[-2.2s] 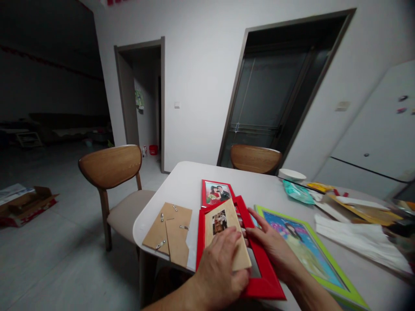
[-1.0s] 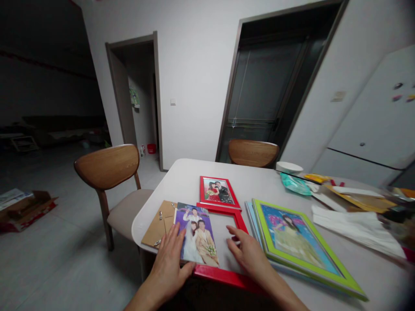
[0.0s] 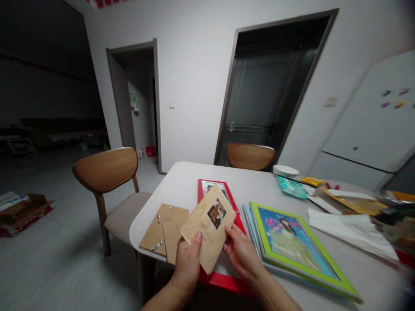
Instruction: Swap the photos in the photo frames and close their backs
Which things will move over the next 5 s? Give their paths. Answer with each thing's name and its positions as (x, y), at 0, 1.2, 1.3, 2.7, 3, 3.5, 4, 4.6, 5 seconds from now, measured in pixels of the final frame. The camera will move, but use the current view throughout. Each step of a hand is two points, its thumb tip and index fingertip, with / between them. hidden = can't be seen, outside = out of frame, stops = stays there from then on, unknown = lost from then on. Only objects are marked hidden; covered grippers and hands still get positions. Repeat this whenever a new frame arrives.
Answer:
red photo frame: (227, 251) (227, 251) (227, 251) (227, 251) (223, 244) stops
brown backing board with stand: (166, 231) (166, 231) (166, 231) (220, 244) (224, 243) (222, 243) (220, 243) (219, 241) (219, 239)
purple wedding photo with beige backing paper: (209, 227) (223, 243) (223, 242) hidden hidden hidden hidden hidden hidden
left hand: (201, 231)/(202, 221) (222, 273)/(219, 248) (221, 273)/(219, 248) (221, 275)/(217, 254) (221, 280)/(216, 256) (221, 294)/(213, 265) (220, 294)/(212, 263) (219, 294)/(212, 266) (217, 292)/(211, 271)
right hand: (225, 224)/(219, 218) (235, 228)/(233, 226) (234, 228)/(232, 225) (245, 272)/(238, 255) (238, 272)/(230, 256) (238, 243)/(235, 242) (238, 248)/(233, 245) (225, 271)/(215, 272) (206, 233)/(203, 236)

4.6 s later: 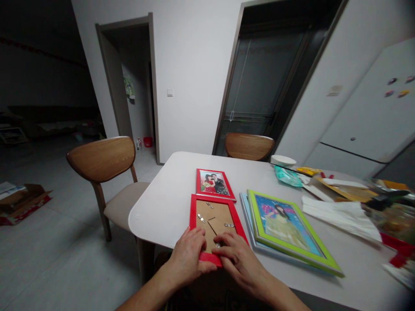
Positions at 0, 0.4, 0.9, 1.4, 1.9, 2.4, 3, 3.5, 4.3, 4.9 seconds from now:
red photo frame: (217, 228) (218, 229) (219, 229) (217, 229) (218, 224) (278, 217) (290, 220) (281, 221) (281, 214) (281, 214)
red photo frame: (214, 184) (214, 184) (214, 184) (214, 184) (214, 184) (214, 184) (214, 184) (214, 184) (215, 183) (213, 217)
brown backing board with stand: (217, 225) (216, 226) (216, 230) (215, 230) (218, 224) (271, 210) hidden hidden hidden hidden
purple wedding photo with beige backing paper: hidden hidden hidden hidden hidden hidden (290, 219) (280, 219) (280, 213) (280, 213)
red-dress wedding photo with white backing paper: (214, 183) (214, 183) (214, 183) (214, 183) (214, 183) (214, 183) (214, 183) (214, 183) (215, 182) (213, 216)
left hand: (215, 273)/(208, 249) (212, 272)/(207, 254) (213, 275)/(206, 253) (211, 272)/(206, 248) (214, 260)/(213, 245) (280, 258)/(256, 227) (271, 240)/(269, 221) (268, 255)/(256, 217) (228, 210)/(221, 191) (229, 272)/(229, 244)
right hand: (221, 253)/(211, 254) (202, 219)/(200, 222) (210, 210)/(207, 208) (210, 201)/(212, 204) (242, 204)/(237, 200) unknown

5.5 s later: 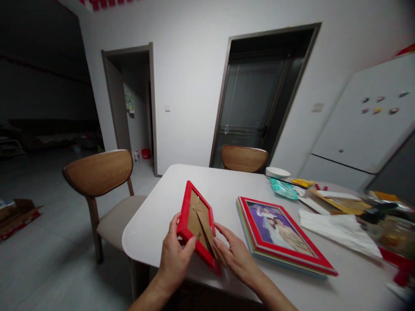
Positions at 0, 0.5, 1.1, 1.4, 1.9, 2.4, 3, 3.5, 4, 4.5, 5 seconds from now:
red photo frame: (199, 226) (205, 235) (207, 235) (207, 237) (208, 238) (208, 238) (208, 237) (208, 231) (213, 237) (213, 237) (212, 225)
brown backing board with stand: (200, 225) (200, 232) (203, 227) (203, 234) (205, 236) (208, 232) (200, 235) (203, 225) (201, 219) (164, 224) (156, 227)
left hand: (192, 235)/(181, 212) (191, 266)/(184, 238) (193, 271)/(192, 257) (190, 271)/(190, 259) (192, 271)/(191, 259) (193, 274)/(192, 261) (195, 273)/(194, 258) (197, 263)/(196, 249) (193, 226)/(193, 218) (155, 223)/(157, 220) (201, 243)/(198, 221)
right hand: (216, 238)/(213, 224) (216, 255)/(212, 242) (201, 251)/(195, 252) (218, 234)/(214, 232) (224, 229)/(220, 231) (194, 226)/(195, 230) (205, 214)/(205, 213) (209, 234)/(210, 226) (209, 225)/(206, 214) (229, 236)/(228, 224) (227, 222)/(233, 205)

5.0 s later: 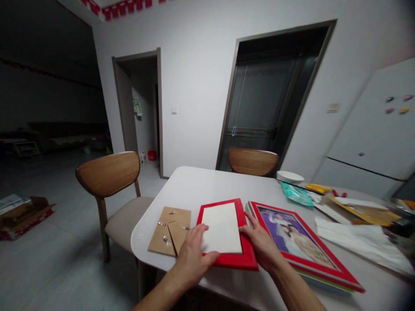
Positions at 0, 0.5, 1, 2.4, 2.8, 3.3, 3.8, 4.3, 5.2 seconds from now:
red photo frame: (223, 232) (221, 241) (219, 245) hidden (222, 245) stops
red-dress wedding photo with white backing paper: (221, 228) (191, 226) (193, 235) (219, 241) (231, 240) (228, 235) (222, 237) (218, 239) (224, 239)
left hand: (211, 250)/(207, 226) (185, 229)/(184, 214) (180, 239)/(175, 222) (226, 259)/(229, 251) (203, 252)/(204, 237) (211, 270)/(208, 244) (213, 272)/(212, 252) (219, 270)/(213, 261) (162, 255)/(161, 233)
right hand: (238, 229)/(243, 210) (243, 239)/(241, 223) (238, 247)/(235, 233) unknown

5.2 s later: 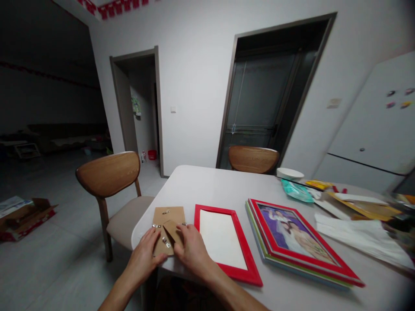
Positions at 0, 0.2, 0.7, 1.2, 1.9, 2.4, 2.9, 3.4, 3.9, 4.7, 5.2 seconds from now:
red photo frame: (222, 239) (222, 239) (222, 239) (217, 237) (215, 235) (215, 235) (215, 235) (216, 237) (213, 237) (214, 237) (217, 241)
brown backing board with stand: (168, 229) (174, 217) (219, 236) (217, 234) (214, 232) (214, 232) (215, 234) (215, 235) (214, 234) (212, 238) (216, 241)
left hand: (162, 252)/(161, 231) (170, 243)/(167, 220) (220, 266)/(214, 241) (220, 268)/(218, 250) (214, 271)/(212, 253) (214, 270)/(211, 244) (210, 271)/(210, 251) (211, 270)/(211, 250) (209, 270)/(210, 254) (209, 273)/(209, 252) (213, 280)/(212, 262)
right hand: (178, 244)/(176, 228) (190, 236)/(185, 221) (238, 249)/(232, 240) (232, 254)/(228, 243) (217, 253)/(209, 245) (218, 270)/(212, 256) (229, 234)/(228, 236) (231, 237)/(227, 231) (203, 229)/(198, 229) (207, 212)/(209, 215) (217, 207)/(216, 210)

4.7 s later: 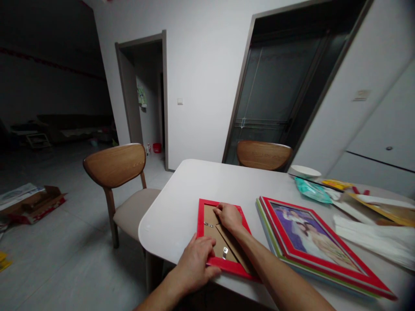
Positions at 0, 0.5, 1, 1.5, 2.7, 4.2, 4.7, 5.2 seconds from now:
red photo frame: (314, 240) (314, 240) (314, 240) (314, 240) (226, 209) (244, 197) stops
red photo frame: (226, 236) (228, 239) (246, 222) (327, 222) (227, 191) (231, 190) (228, 192) (264, 237)
brown backing board with stand: (222, 236) (226, 238) (242, 210) hidden hidden hidden hidden hidden
red-dress wedding photo with white backing paper: hidden hidden hidden (326, 219) (227, 188) (232, 182) (229, 190) (266, 237)
stack of green and blue photo frames: (305, 272) (305, 272) (305, 272) (305, 272) (224, 213) (239, 216) stops
left hand: (218, 271)/(219, 249) (222, 279)/(221, 260) (255, 249)/(245, 245) (319, 246)/(290, 212) (204, 209)/(207, 194) (223, 169)/(234, 196) (222, 204)/(223, 209) (250, 243)/(253, 232)
right hand: (215, 208)/(217, 211) (227, 203)/(225, 207) (239, 228)/(223, 227) (341, 220)/(332, 220) (246, 195)/(241, 192) (258, 171)/(251, 197) (225, 211)/(222, 209) (286, 213)/(278, 205)

